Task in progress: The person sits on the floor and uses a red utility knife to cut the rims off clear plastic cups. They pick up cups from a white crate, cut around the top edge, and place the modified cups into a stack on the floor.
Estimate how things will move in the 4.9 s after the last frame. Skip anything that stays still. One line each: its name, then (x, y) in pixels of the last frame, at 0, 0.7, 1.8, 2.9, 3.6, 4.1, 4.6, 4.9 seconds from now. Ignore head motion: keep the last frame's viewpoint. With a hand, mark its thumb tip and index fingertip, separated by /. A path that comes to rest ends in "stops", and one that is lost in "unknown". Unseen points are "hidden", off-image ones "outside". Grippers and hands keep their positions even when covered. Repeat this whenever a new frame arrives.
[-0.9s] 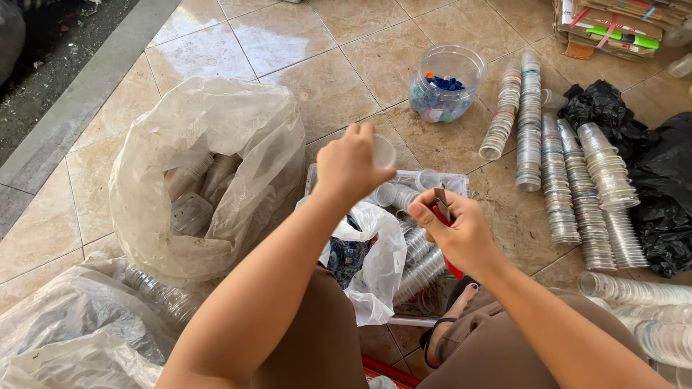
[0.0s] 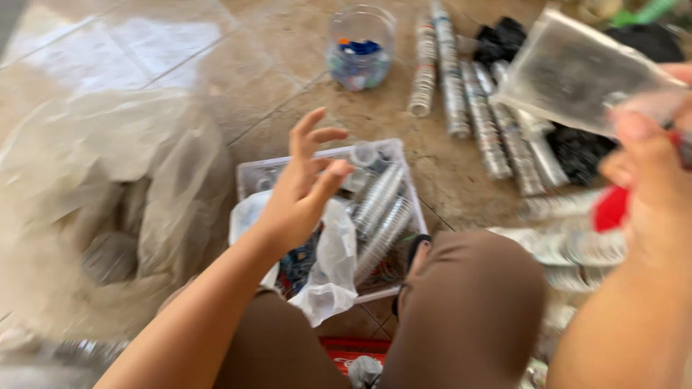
red utility knife: (619, 203) (549, 251) (551, 305) (604, 281) (586, 259) (594, 260) (585, 253) (548, 193)
clear plastic cup: (578, 78) (524, 247) (509, 243) (528, 243) (528, 243) (528, 243) hidden hidden
clear plastic cup: hidden hidden hidden hidden hidden (376, 254) (370, 239) (345, 180)
left hand: (345, 167)/(322, 111) (317, 175)/(316, 132) (267, 160)/(271, 133) (330, 210)/(333, 193) (379, 239)/(377, 233) (368, 240)/(368, 234) (416, 245)/(387, 245) (393, 249)/(358, 203)
right hand: (620, 137)/(654, 89) (516, 253)/(542, 238) (516, 263)/(517, 238) (670, 267)/(675, 283) (602, 220)/(603, 207) (613, 222)/(616, 208) (608, 204)/(607, 198) (527, 190)/(525, 179)

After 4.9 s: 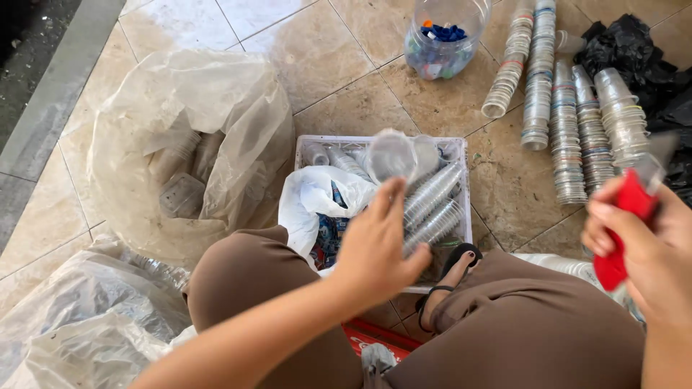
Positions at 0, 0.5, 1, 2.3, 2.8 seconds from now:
red utility knife: (625, 221) (500, 148) (490, 159) (516, 258) (478, 144)
clear plastic cup: (391, 159) (436, 153) (428, 168) (384, 145) (388, 168)
left hand: (424, 241)/(399, 186) (411, 200)/(412, 180) (422, 193)/(414, 122) (395, 187)/(388, 114) (396, 211)/(398, 133)
right hand: (598, 213)/(600, 200) (466, 146)/(468, 143) (462, 155)/(459, 158) (505, 273)/(515, 275) (465, 146)/(465, 145)

